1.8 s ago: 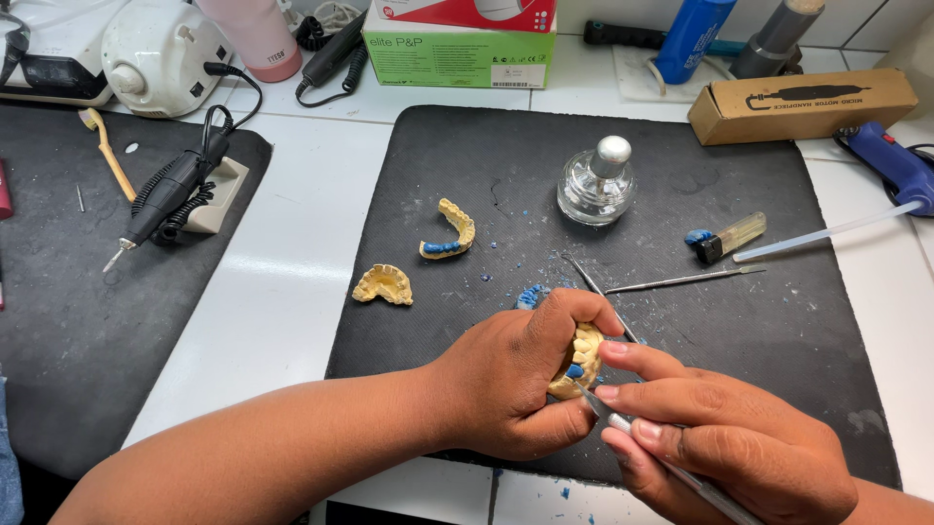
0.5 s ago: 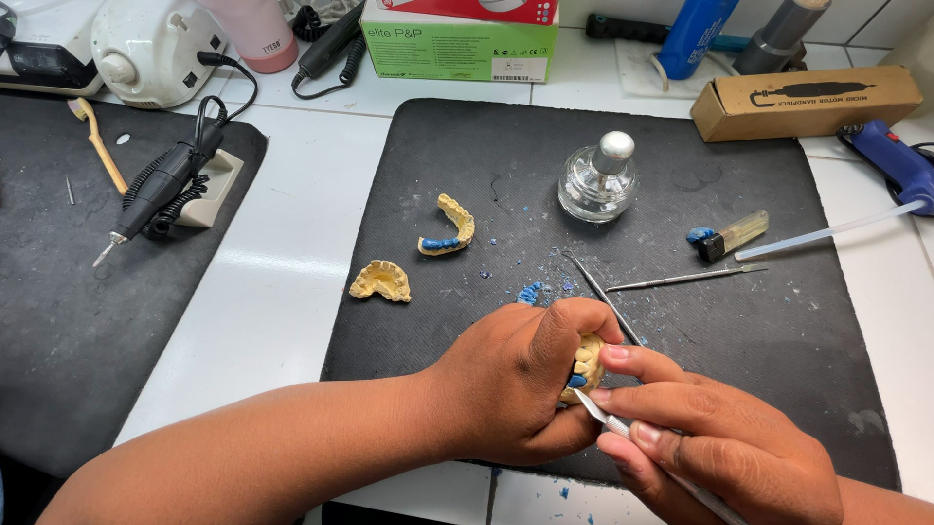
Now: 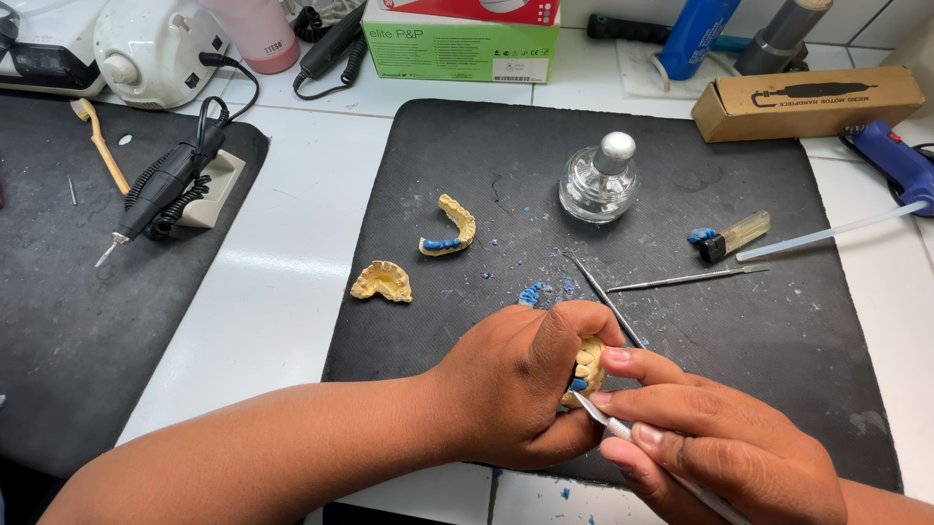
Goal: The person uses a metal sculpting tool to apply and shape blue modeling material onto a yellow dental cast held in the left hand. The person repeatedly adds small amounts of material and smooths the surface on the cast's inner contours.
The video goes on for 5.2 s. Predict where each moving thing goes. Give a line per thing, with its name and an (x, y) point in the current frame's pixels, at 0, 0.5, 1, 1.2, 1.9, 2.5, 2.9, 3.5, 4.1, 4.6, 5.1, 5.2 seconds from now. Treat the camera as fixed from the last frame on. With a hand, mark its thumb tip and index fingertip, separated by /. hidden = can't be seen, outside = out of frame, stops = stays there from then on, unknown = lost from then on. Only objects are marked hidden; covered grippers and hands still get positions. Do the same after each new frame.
yellow dental cast with a single blue wax tooth: (585, 373) (581, 367) (569, 376) (559, 358) (546, 349) (514, 278) (559, 316) (542, 315) (545, 293) (532, 316) (519, 284) (519, 284)
metal sculpting knife with pointed blade: (664, 465) (684, 458) (676, 399) (671, 384) (667, 385) (657, 388) (743, 376) (725, 357) (758, 288) (715, 290) (642, 363) (614, 363)
left hand: (607, 416)/(600, 332) (599, 407)/(608, 326) (565, 422)/(637, 297) (562, 408)/(633, 285) (553, 404)/(618, 276) (559, 307)/(576, 215) (597, 362)/(609, 263) (581, 338)/(589, 278) (546, 318)/(559, 277) (557, 330)/(571, 266) (505, 353)/(525, 248) (510, 359)/(529, 258)
right hand: (612, 454)/(638, 432) (627, 452)/(657, 414) (629, 358)/(640, 343) (626, 350)/(638, 330) (618, 362)/(635, 338) (608, 366)/(627, 344) (681, 334)/(695, 302) (661, 312)/(675, 285) (682, 274)/(719, 252) (734, 293)/(683, 245) (652, 358)/(676, 368) (630, 386)/(655, 366)

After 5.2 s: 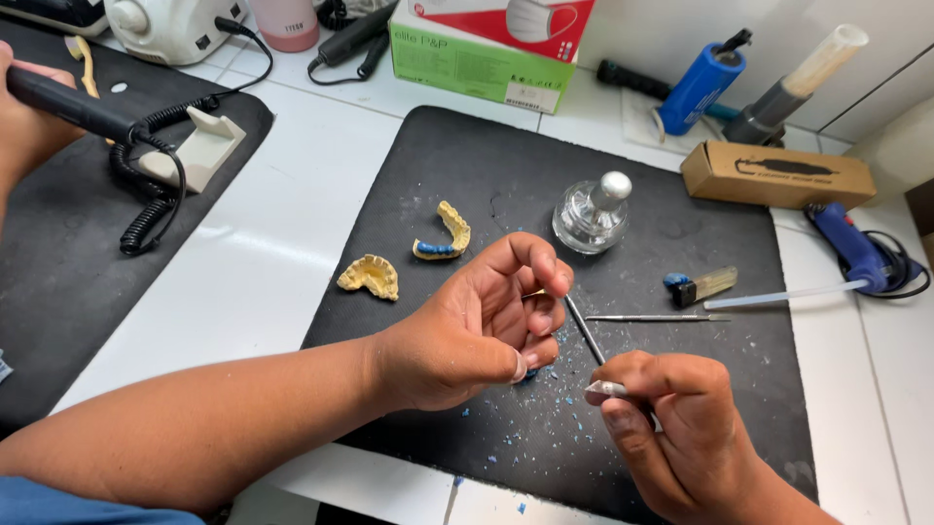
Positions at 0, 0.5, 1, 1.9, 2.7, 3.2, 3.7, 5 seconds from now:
metal sculpting knife with pointed blade: (609, 389) (583, 404) (580, 405) (571, 390) (587, 399) (579, 398) (571, 402) (566, 403)
left hand: (516, 374)/(545, 282) (535, 405)/(559, 310) (535, 412)/(560, 306) (547, 413)/(575, 346) (571, 387)/(537, 334) (576, 399)/(535, 377) (581, 399)/(532, 387) (580, 404)/(532, 389)
right hand: (621, 413)/(647, 396) (590, 420)/(602, 398) (584, 420)/(598, 399) (590, 413)/(590, 391) (600, 423)/(607, 395) (600, 424)/(597, 395) (597, 426)/(590, 402) (593, 427)/(585, 404)

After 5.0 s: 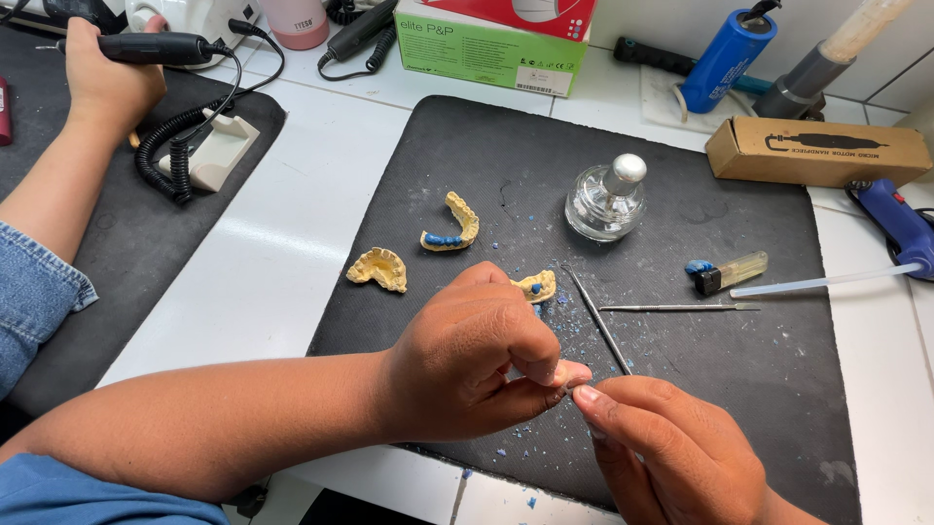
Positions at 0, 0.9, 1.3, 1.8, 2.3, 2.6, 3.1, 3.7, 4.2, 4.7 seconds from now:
metal sculpting knife with pointed blade: (569, 391) hidden hidden hidden hidden (634, 459) (638, 462) (666, 448) (659, 462) hidden
left hand: (583, 392)/(531, 375) (575, 389)/(543, 356) (574, 365)/(539, 359) (573, 379)/(545, 392) (562, 380)/(548, 411) (565, 382)/(550, 417) (577, 388)/(553, 380) (586, 398)/(557, 382) (580, 400)/(540, 399) (580, 467)/(530, 444)
right hand: (597, 417)/(588, 392) (592, 419)/(588, 392) (595, 414)/(590, 389) (591, 423)/(587, 395) (592, 424)/(585, 395) (592, 420)/(587, 395) (592, 421)/(591, 398) (615, 400)/(624, 382) (603, 413)/(611, 396) (609, 449)/(603, 432)

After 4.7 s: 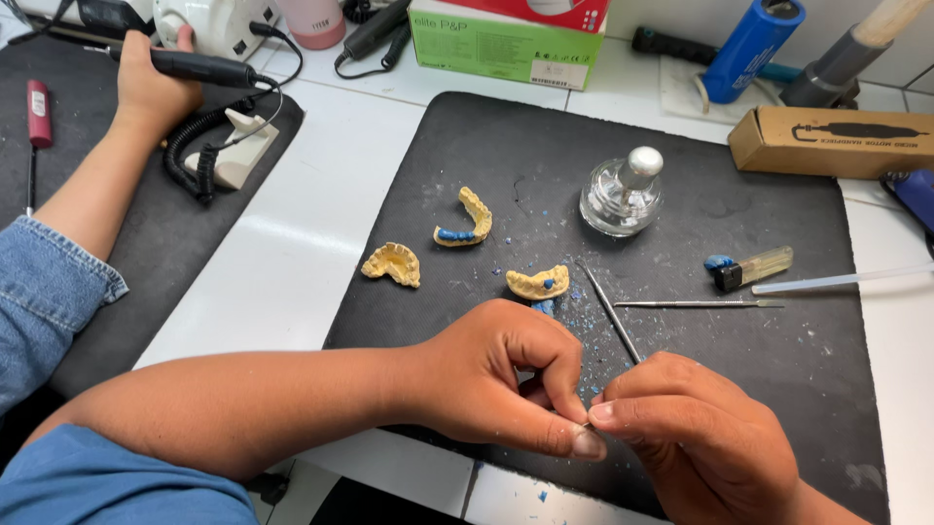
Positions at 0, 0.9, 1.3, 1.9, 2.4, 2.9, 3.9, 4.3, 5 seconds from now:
left hand: (583, 452)/(533, 429) (582, 475)/(550, 448) (577, 477)/(550, 451) (581, 490)/(556, 460) (579, 495)/(557, 467) (580, 494)/(557, 465) (579, 503)/(564, 470) (576, 516)/(557, 483) (573, 505)/(556, 470)
right hand: (613, 435)/(605, 418) (609, 444)/(601, 438) (608, 449)/(599, 447) (600, 457)/(599, 455) (604, 461)/(602, 463) (604, 455)/(600, 461) (606, 466)/(605, 468) (607, 478)/(603, 484) (597, 473)/(589, 469)

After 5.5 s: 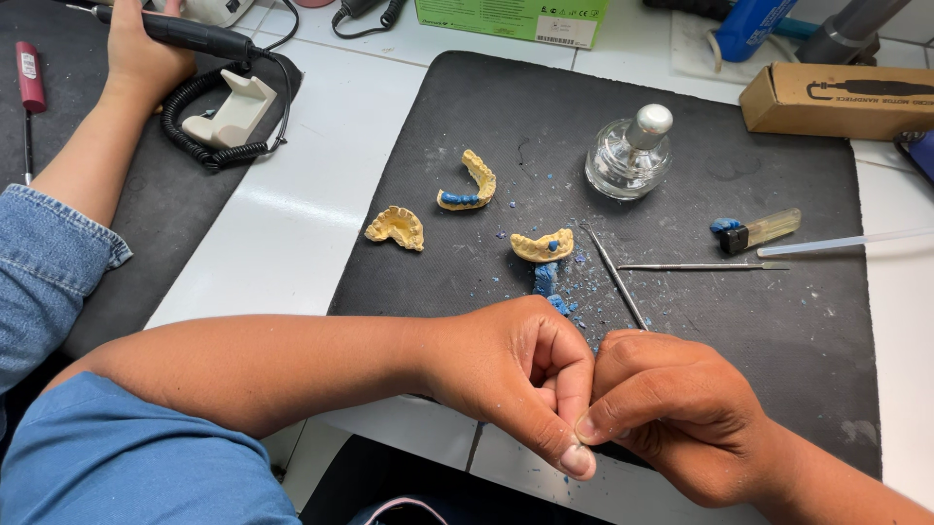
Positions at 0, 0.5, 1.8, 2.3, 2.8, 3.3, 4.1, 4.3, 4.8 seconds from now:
metal sculpting knife with pointed blade: hidden hidden (657, 362) (667, 355) (658, 308) (686, 399) hidden hidden hidden
left hand: (572, 464)/(549, 440) (577, 462)/(565, 440) (572, 352)/(524, 348) (589, 373)/(582, 347) (583, 344)/(551, 322) (580, 337)/(582, 327) (582, 359)/(567, 344) (588, 366)/(569, 349) (588, 373)/(564, 359)
right hand: (604, 436)/(601, 437) (604, 436)/(605, 439) (584, 368)/(598, 346) (648, 345)/(661, 338) (666, 339)/(686, 296) (624, 369)/(629, 336) (629, 369)/(632, 347) (640, 371)/(635, 352) (648, 374)/(640, 362)

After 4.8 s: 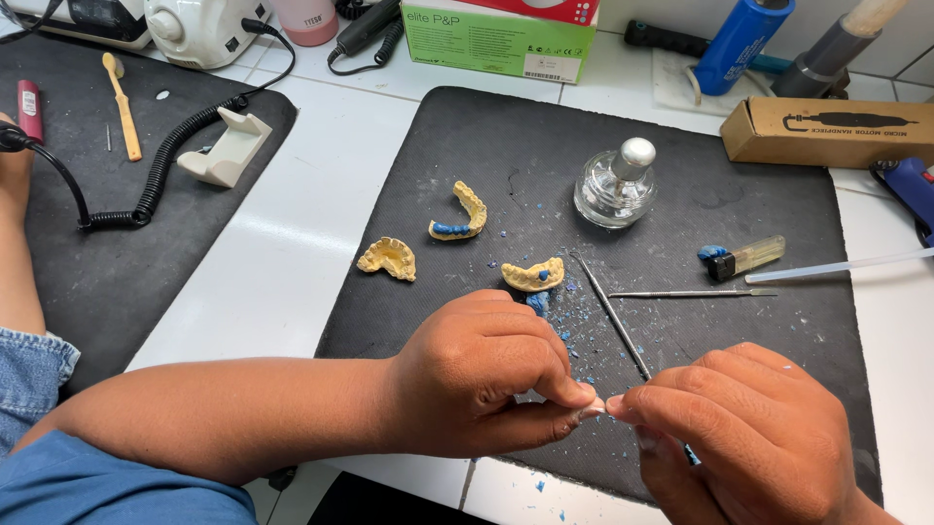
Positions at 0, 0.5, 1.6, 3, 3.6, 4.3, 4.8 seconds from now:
left hand: (584, 420)/(559, 406) (586, 419)/(552, 405) (581, 421)/(552, 405) (582, 420)/(558, 406) (581, 434)/(553, 419) stops
right hand: (643, 418)/(635, 406) (648, 429)/(631, 404) (627, 422)/(621, 406) (631, 423)/(628, 409) (639, 433)/(619, 418) (634, 439)/(621, 419) (625, 431)/(617, 414)

